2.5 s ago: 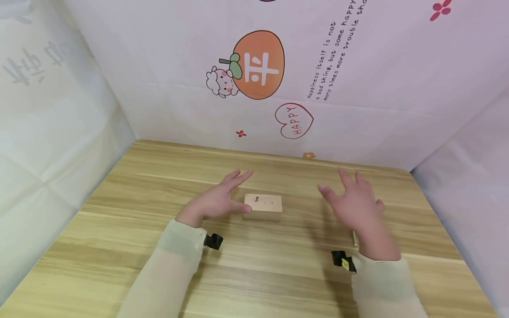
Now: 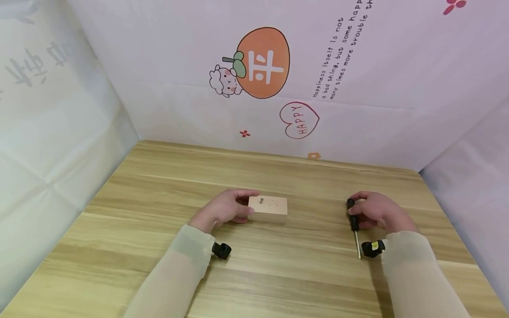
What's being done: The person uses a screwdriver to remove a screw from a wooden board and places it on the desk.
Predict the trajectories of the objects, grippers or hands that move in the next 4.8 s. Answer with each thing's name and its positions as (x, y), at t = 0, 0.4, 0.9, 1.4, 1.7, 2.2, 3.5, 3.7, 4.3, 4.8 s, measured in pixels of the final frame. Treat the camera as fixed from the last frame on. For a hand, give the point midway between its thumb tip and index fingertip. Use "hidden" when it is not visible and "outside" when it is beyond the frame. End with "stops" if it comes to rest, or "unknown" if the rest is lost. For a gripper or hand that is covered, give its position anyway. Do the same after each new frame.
black-handled screwdriver: (355, 228) (337, 216) (319, 181) (303, 174) (294, 174) (284, 176) (274, 178) stops
right hand: (353, 207) (343, 193) (335, 161) (322, 154) (312, 156) (301, 159) (286, 161) stops

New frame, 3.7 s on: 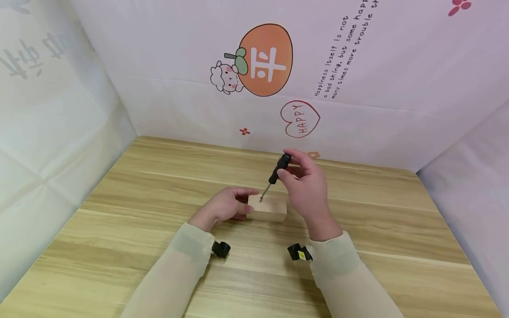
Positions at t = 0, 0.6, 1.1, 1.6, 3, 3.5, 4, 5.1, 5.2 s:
right hand: (286, 160) (285, 160) (284, 159) (280, 158) (278, 154) (280, 153) (277, 156) stops

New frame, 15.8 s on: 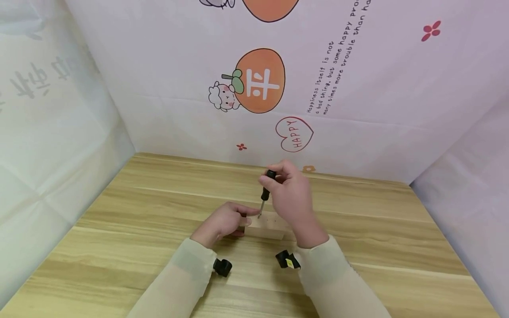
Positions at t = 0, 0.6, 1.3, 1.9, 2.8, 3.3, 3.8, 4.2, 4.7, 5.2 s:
right hand: (266, 174) (266, 174) (268, 175) (269, 172) (271, 175) (273, 167) (270, 172) (270, 171) (269, 174) (271, 170)

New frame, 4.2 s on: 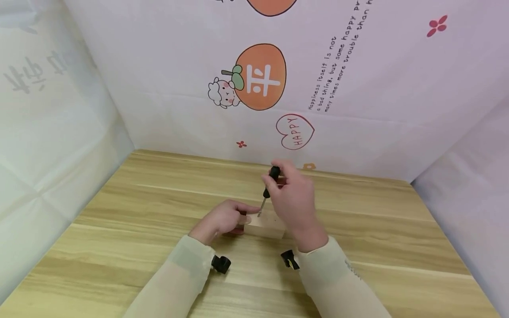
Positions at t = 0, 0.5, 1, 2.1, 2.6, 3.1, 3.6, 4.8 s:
right hand: (271, 169) (269, 172) (271, 168) (267, 169) (267, 171) (265, 170) (262, 176) (266, 176)

